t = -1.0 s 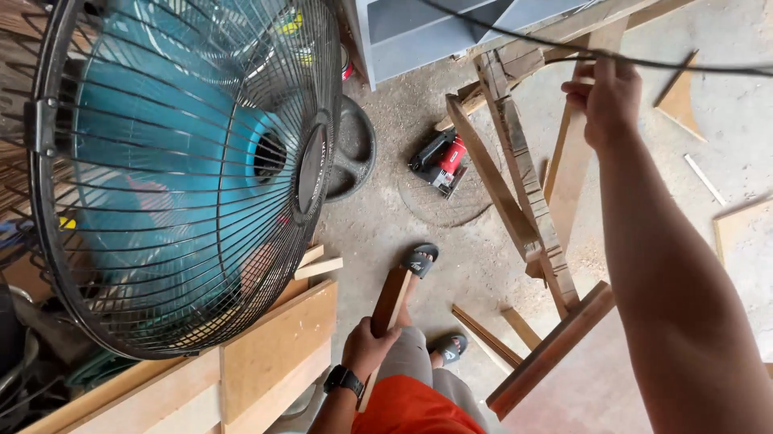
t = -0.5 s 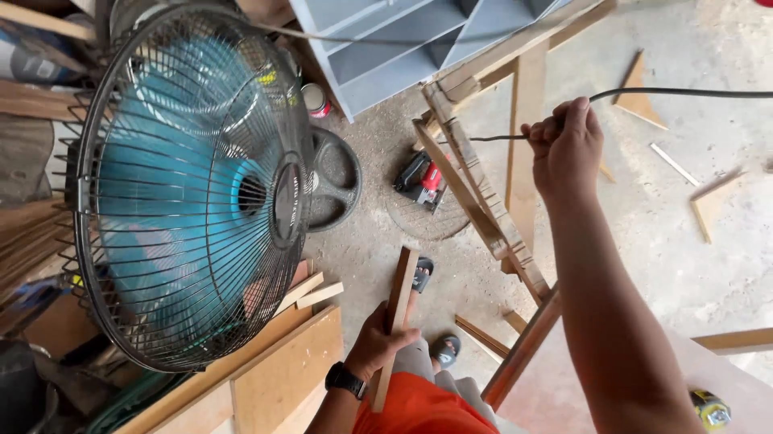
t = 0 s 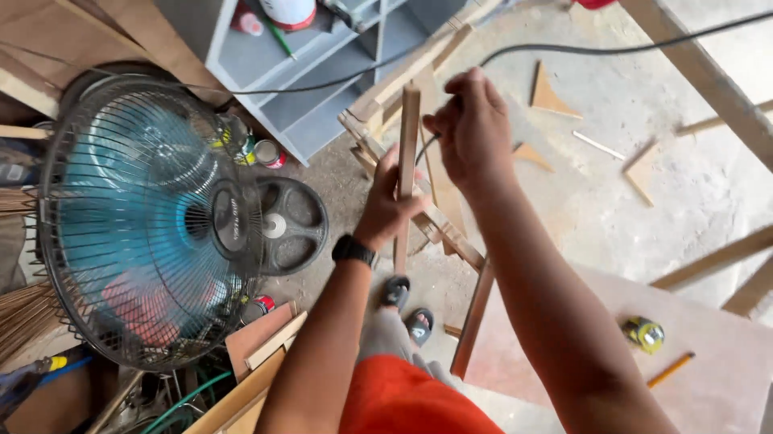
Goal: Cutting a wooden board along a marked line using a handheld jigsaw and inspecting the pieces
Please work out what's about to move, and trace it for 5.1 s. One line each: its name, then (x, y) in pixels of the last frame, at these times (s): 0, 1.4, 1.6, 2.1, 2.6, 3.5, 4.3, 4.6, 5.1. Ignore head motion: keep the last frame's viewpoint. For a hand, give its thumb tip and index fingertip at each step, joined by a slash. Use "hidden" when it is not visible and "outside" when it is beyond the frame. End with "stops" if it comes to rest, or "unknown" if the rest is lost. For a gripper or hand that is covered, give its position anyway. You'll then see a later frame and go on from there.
narrow wooden board: (406, 178) outside (378, 100) (420, 130) (423, 112) (420, 133) (439, 154) (444, 163) (430, 134)
black power cord: (483, 64) (530, 108) (520, 158) (518, 186) (490, 150) (498, 147) (476, 173) (478, 185) (469, 159)
left hand: (423, 201)/(414, 159) (437, 84)/(442, 42) (399, 140)/(397, 117) (426, 159)/(428, 141) (431, 141)/(430, 126) (417, 163)/(424, 143) (417, 177)/(416, 159) (416, 183)/(417, 166) (422, 160)/(413, 139)
right hand: (479, 69)/(454, 89) (452, 139)/(446, 147) (464, 116)/(451, 123) (445, 116)/(434, 106) (427, 148)/(427, 145) (396, 135)/(394, 136) (397, 156)/(407, 141) (400, 152)/(404, 143) (395, 109)/(396, 109)

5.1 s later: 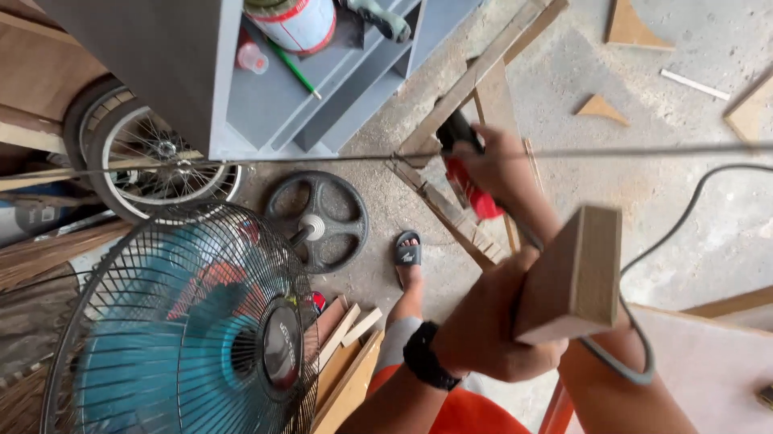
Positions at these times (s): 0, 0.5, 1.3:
narrow wooden board: (558, 287) (599, 360) (425, 326)
red and black jigsaw: (469, 169) (495, 197) (604, 202)
black power cord: (644, 368) outside outside
left hand: (547, 330)/(530, 296) outside/(626, 417) (461, 348)/(453, 311)
right hand: (457, 148)/(457, 142) (506, 216)/(517, 185) (641, 257)/(652, 243)

